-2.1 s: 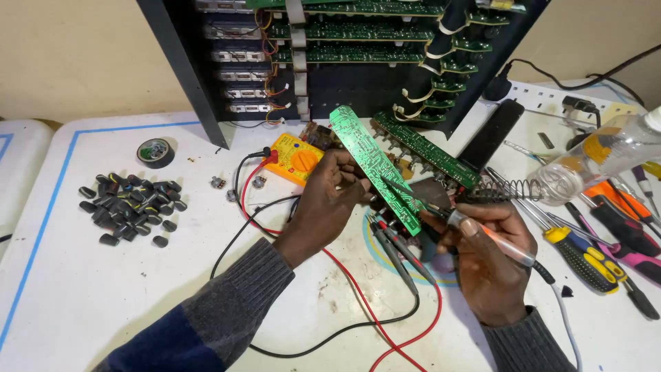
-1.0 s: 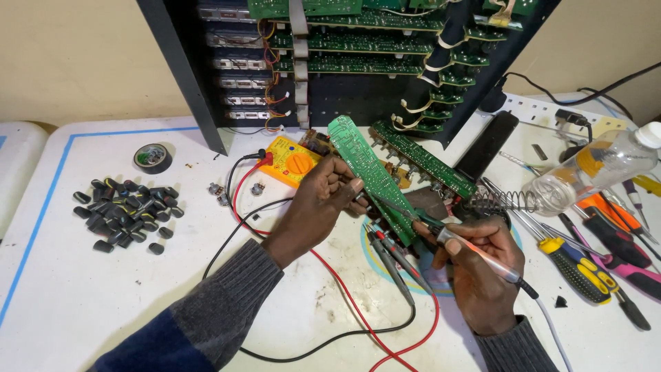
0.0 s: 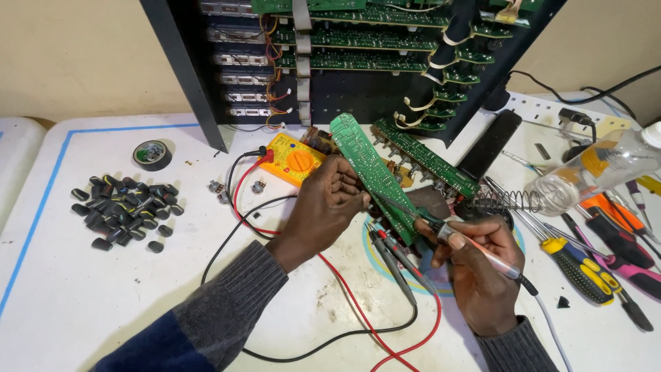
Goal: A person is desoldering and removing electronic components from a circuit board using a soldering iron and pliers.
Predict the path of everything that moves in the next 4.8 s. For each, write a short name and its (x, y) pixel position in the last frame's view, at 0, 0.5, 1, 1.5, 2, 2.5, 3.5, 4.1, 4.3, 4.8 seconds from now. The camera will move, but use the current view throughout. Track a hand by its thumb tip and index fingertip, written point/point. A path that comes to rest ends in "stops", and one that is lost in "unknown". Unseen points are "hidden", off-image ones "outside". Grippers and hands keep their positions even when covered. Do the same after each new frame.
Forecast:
soldering iron: (455, 238) (448, 244) (443, 247) (441, 246) (445, 245) (439, 249) (435, 249) stops
right hand: (457, 238)/(458, 235) (441, 248)/(450, 238) (437, 251)/(446, 239) (436, 249)/(446, 239) (438, 245)/(446, 239) (435, 256)/(447, 245) (430, 252)/(445, 247) (431, 250)/(438, 240) stops

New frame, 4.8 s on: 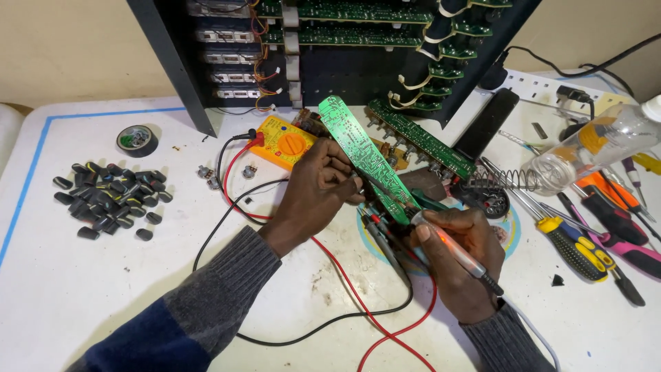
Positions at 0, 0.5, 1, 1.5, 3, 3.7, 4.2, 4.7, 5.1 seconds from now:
soldering iron: (429, 227) (439, 223) (430, 230) (435, 227) (445, 226) (442, 226) stops
left hand: (361, 179)/(347, 169) (358, 180)/(352, 173) (362, 183)/(354, 171) (363, 180)/(352, 173) (357, 166)/(355, 162) (361, 176)/(356, 164) stops
right hand: (424, 228)/(432, 221) (434, 221)/(440, 219) (422, 232)/(438, 230) (428, 228)/(437, 221) (440, 225)/(449, 221) (439, 225)/(446, 221) (439, 222)/(446, 220) (432, 221)/(442, 218) (433, 222)/(440, 219)

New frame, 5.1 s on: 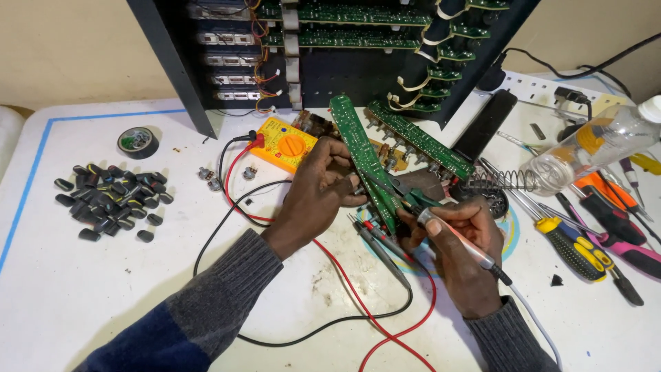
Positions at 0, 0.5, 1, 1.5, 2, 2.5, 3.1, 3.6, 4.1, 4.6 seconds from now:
long green circuit board: (366, 162) (366, 164) (365, 165) (367, 164) (367, 163) (367, 166) (369, 167) (371, 167) (366, 171) (368, 178)
soldering iron: (437, 223) (442, 225) (440, 224) (439, 225) (439, 221) (437, 221) (438, 219) (444, 220) (454, 225) (469, 219)
small metal potentiometer: hidden hidden hidden hidden hidden (352, 176) (354, 179) (352, 175) (341, 168) (357, 174)
left hand: (358, 178)/(351, 161) (357, 178)/(353, 161) (360, 179)/(353, 163) (358, 179)/(353, 163) (359, 180)/(355, 162) (363, 183)/(356, 160) (367, 182)/(357, 149) (358, 180)/(359, 148) (349, 169)/(346, 156) (362, 178)/(359, 167)
right hand: (432, 222)/(439, 220) (442, 225)/(452, 226) (440, 224)/(445, 221) (434, 223)/(448, 226) (439, 221)/(444, 219) (438, 218)/(444, 218) (441, 214)/(447, 219) (444, 216)/(456, 224) (451, 223)/(464, 223) (465, 216)/(476, 213)

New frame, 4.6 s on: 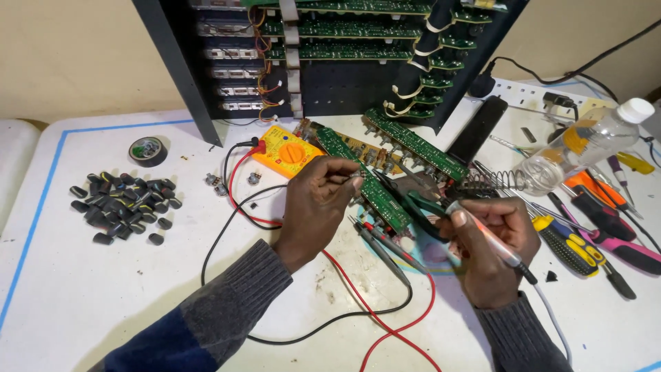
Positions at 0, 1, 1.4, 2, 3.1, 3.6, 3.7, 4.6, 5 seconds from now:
soldering iron: (462, 215) (434, 232) (446, 223) (432, 233) (431, 233) (443, 220) (473, 211) (600, 203) (586, 209)
right hand: (458, 213)/(468, 210) (429, 235)/(442, 224) (440, 221)/(452, 215) (428, 236)/(442, 227) (427, 236)/(441, 227) (437, 219)/(449, 216) (471, 201)/(482, 203) (603, 182)/(574, 195) (469, 229)/(482, 227)

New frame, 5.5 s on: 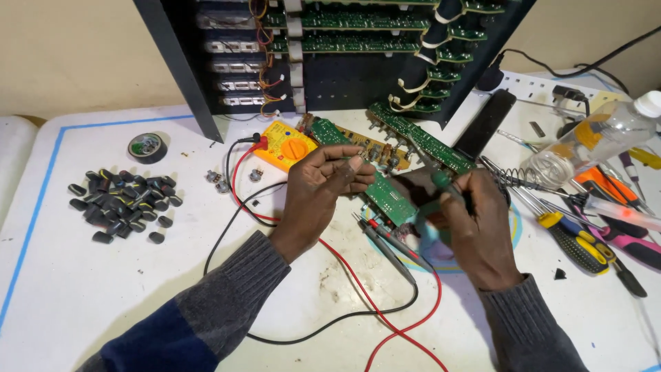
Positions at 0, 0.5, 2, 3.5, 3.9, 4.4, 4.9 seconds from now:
soldering iron: (597, 205) (597, 205) (597, 205) (476, 234) (490, 232) (476, 218) (524, 235)
green-handled pliers: (439, 180) (422, 196) (433, 213) stops
small metal potentiometer: (362, 156) (375, 165) (372, 163) hidden hidden hidden hidden
left hand: (359, 160)/(362, 147) (378, 171)/(374, 160) (369, 174)/(371, 157) (412, 220)/(418, 203) (419, 219)/(420, 209) (420, 220)/(434, 202) (417, 221)/(429, 198)
right hand: (440, 198)/(446, 206) (417, 208)/(423, 211) (624, 226)/(586, 236) (470, 235)/(468, 238) (485, 234)/(494, 245) (471, 220)/(470, 223) (527, 240)/(525, 235)

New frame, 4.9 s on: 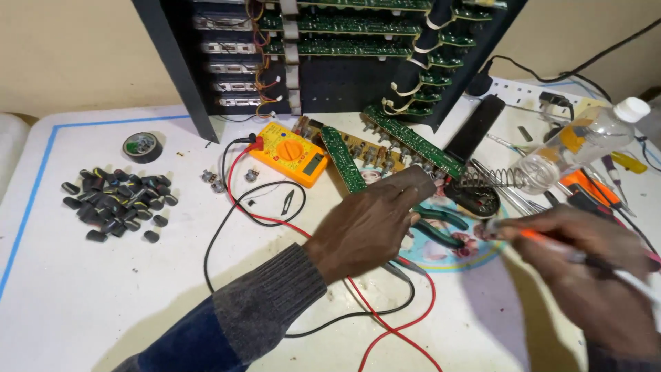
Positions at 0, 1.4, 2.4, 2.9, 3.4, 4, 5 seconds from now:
soldering iron: (511, 231) (451, 221) (457, 223) stops
left hand: (410, 218)/(421, 195) (379, 172)/(373, 155) stops
right hand: (514, 236)/(513, 231) (447, 229)/(454, 215) (451, 230)/(462, 214) (449, 229)/(458, 215) (455, 227)/(460, 212) stops

